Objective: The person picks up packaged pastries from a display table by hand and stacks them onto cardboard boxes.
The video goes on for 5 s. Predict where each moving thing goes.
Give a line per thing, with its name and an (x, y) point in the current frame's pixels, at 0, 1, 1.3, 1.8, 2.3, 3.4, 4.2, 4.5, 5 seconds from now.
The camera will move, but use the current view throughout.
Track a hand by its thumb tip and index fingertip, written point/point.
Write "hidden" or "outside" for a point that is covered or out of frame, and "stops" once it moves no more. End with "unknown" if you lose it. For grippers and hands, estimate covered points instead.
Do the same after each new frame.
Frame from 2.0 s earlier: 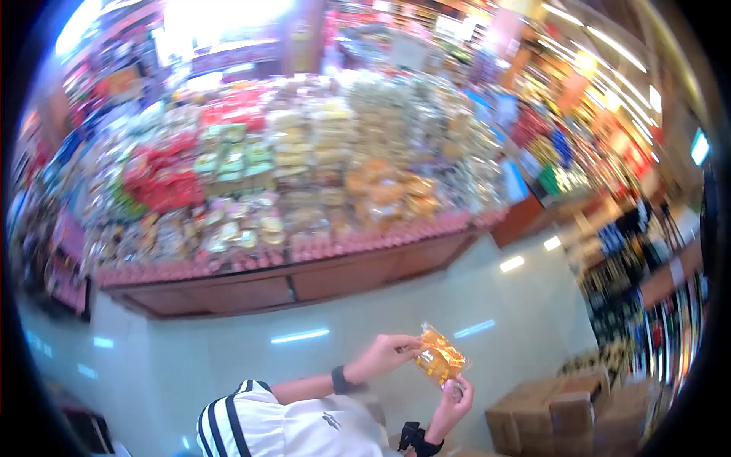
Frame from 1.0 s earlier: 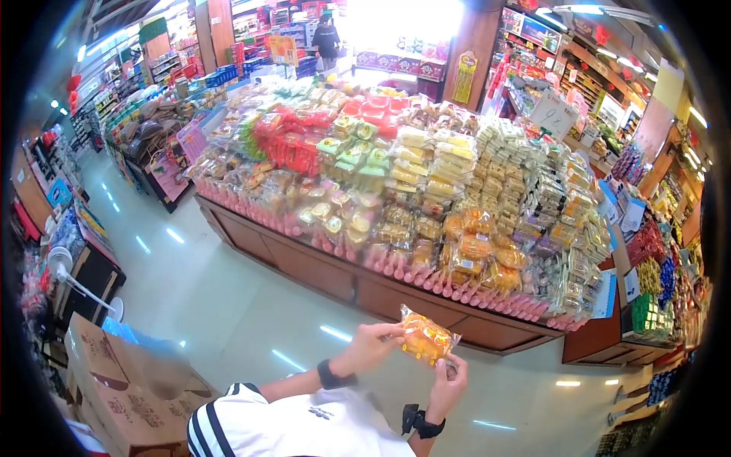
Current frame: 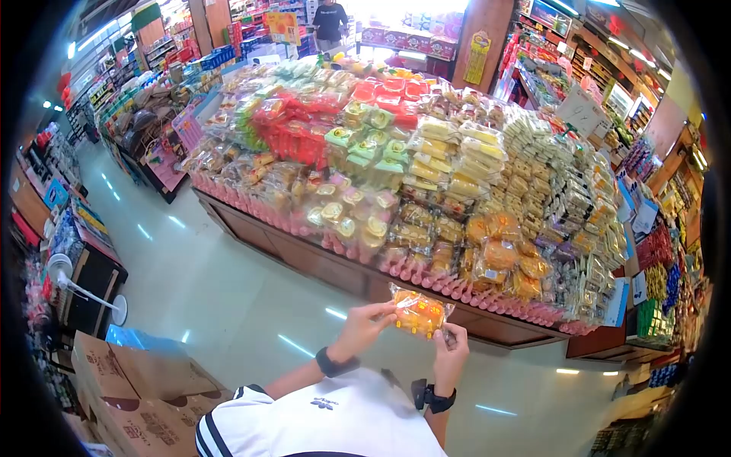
orange wrapped pastry with red lettering: (418, 312) (421, 260) (443, 254) stops
left hand: (396, 316)/(396, 306) (404, 249)/(403, 245) (428, 253)/(429, 248) (440, 244)/(440, 239) (407, 243)/(409, 227) (356, 222)/(357, 215) (356, 223)/(356, 214) (346, 243)/(348, 235) (348, 274)/(349, 270)
right hand: (438, 334)/(443, 328) (434, 268)/(439, 264) (455, 259)/(459, 256) (448, 255)/(454, 251) (453, 258)/(460, 251) (423, 239)/(429, 232) (379, 249)/(379, 247) (372, 252)/(370, 242) (376, 246)/(373, 234)

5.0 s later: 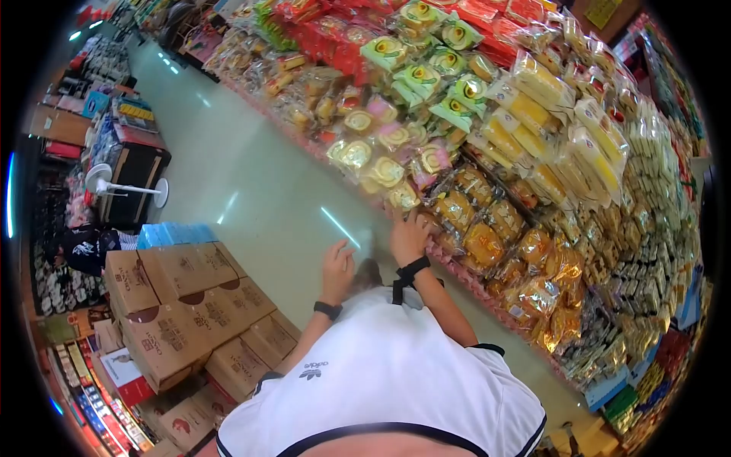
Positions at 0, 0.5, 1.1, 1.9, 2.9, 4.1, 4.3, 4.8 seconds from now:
left hand: (349, 256)/(351, 252) (327, 280)/(328, 275) (241, 327)/(234, 321) (220, 353)/(216, 351) (238, 281)/(239, 274) (355, 449)/(364, 448) outside outside
right hand: (398, 226)/(400, 207) (401, 226)/(403, 209) (274, 281)/(273, 270) (208, 292)/(208, 289) (317, 278)/(321, 268) (413, 425)/(419, 417) (424, 436)/(430, 431) outside

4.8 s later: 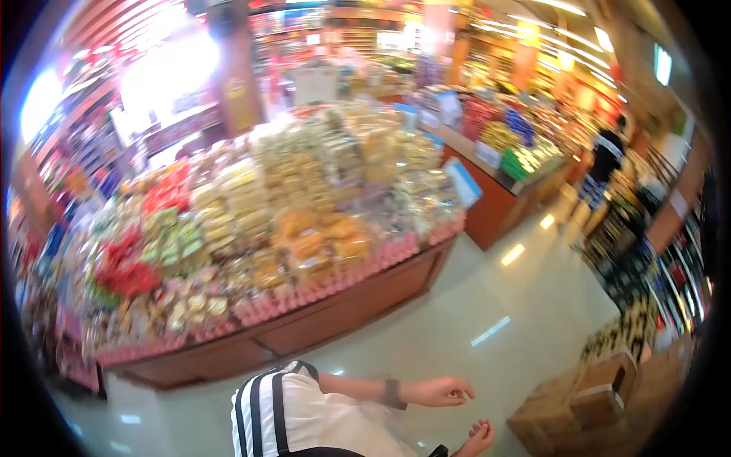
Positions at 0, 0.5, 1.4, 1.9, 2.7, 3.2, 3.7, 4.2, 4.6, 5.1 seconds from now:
brown wrapped pastry with white lettering: outside outside outside outside outside outside outside outside (404, 420) (321, 352)
left hand: (463, 400)/(471, 396) (459, 423)/(465, 427) outside outside outside outside outside outside (373, 421)/(377, 402) (287, 350)/(289, 336)
right hand: (487, 423)/(485, 419) outside outside outside outside unknown

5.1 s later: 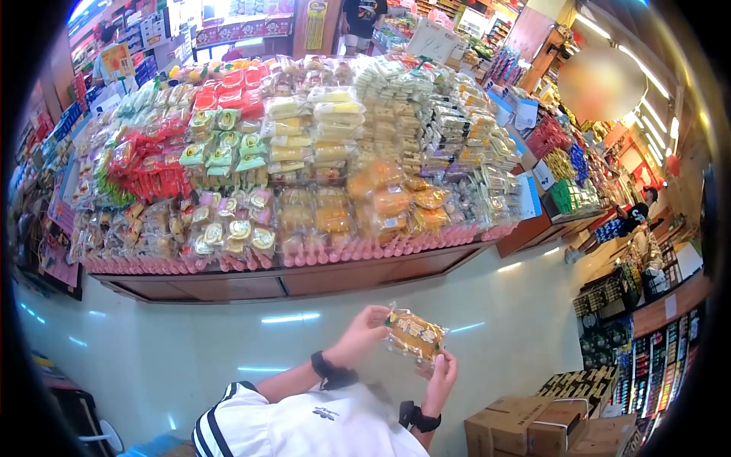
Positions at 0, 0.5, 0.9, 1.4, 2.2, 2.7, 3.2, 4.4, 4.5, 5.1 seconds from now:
brown wrapped pastry with white lettering: (415, 335) (366, 267) (361, 224) (317, 199) (282, 174) (272, 179) (282, 180) (329, 216) (329, 216) hidden
left hand: (391, 331)/(390, 313) (343, 274)/(338, 257) (354, 239)/(335, 215) (312, 214)/(297, 199) (279, 190)/(273, 176) (265, 180)/(265, 173) (282, 197)/(279, 184) (426, 309)/(432, 296) (431, 319)/(437, 307) (469, 340)/(475, 337)
right hand: (441, 358)/(440, 353) (392, 284)/(391, 281) (378, 237)/(378, 232) (333, 215)/(335, 209) (300, 189)/(309, 183) (302, 189)/(307, 182) (306, 196)/(307, 193) (455, 328)/(452, 323) (462, 337)/(460, 332) (473, 371)/(471, 368)

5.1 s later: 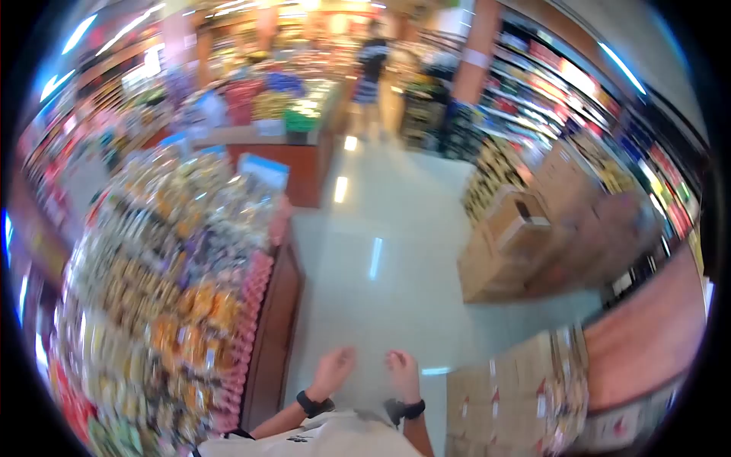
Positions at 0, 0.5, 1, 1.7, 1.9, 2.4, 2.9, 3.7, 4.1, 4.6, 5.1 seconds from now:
brown wrapped pastry with white lettering: hidden (554, 399) (554, 399) (554, 399) (554, 399) (554, 399) (555, 400) (569, 397) (562, 365) (495, 389) (402, 419)
left hand: (351, 358)/(352, 348) (395, 347)/(400, 344) (424, 368)/(426, 367) (513, 402)/(517, 397) (522, 405)/(526, 401) (552, 392)/(556, 388) (572, 379)/(580, 371) (589, 373)/(592, 366) (572, 363)/(569, 360) (495, 415)/(487, 405) outside/(372, 448)
right hand: (392, 357)/(389, 354) (415, 372)/(415, 367) (439, 390)/(441, 386) (523, 422)/(523, 418) (533, 430)/(533, 426) (562, 419)/(563, 417) (581, 401)/(584, 402) (589, 394)/(587, 395) (580, 385)/(582, 378) (520, 406)/(520, 395) (431, 442)/(429, 421)

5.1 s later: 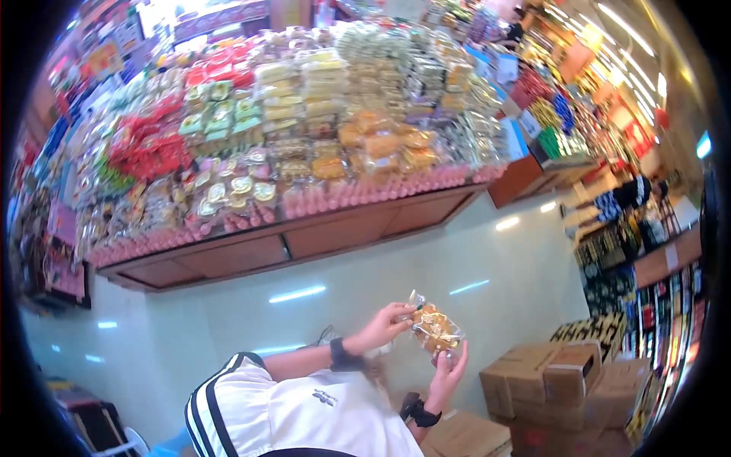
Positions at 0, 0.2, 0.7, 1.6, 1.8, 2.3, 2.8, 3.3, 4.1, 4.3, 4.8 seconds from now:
brown wrapped pastry with white lettering: (435, 329) (416, 306) (420, 229) (363, 173) (336, 153) (321, 151) (328, 155) (333, 149) (333, 136) (327, 132) (318, 135)
left hand: (411, 322)/(416, 308) (392, 300)/(395, 294) (410, 230)/(408, 220) (347, 168)/(346, 164) (319, 142)/(321, 142) (303, 135)/(302, 132) (320, 142)/(314, 139) (320, 146)/(311, 144) (320, 127)/(317, 127) (310, 124)/(311, 124) (311, 148)/(312, 148)
right hand: (444, 355)/(461, 342) (428, 327)/(441, 310) (444, 241)/(446, 230) (386, 179)/(385, 177) (356, 159)/(358, 159) (335, 145)/(335, 144) (334, 140)/(338, 142) (339, 131)/(338, 131) (345, 132)/(343, 130) (345, 128)/(344, 127) (314, 147)/(314, 145)

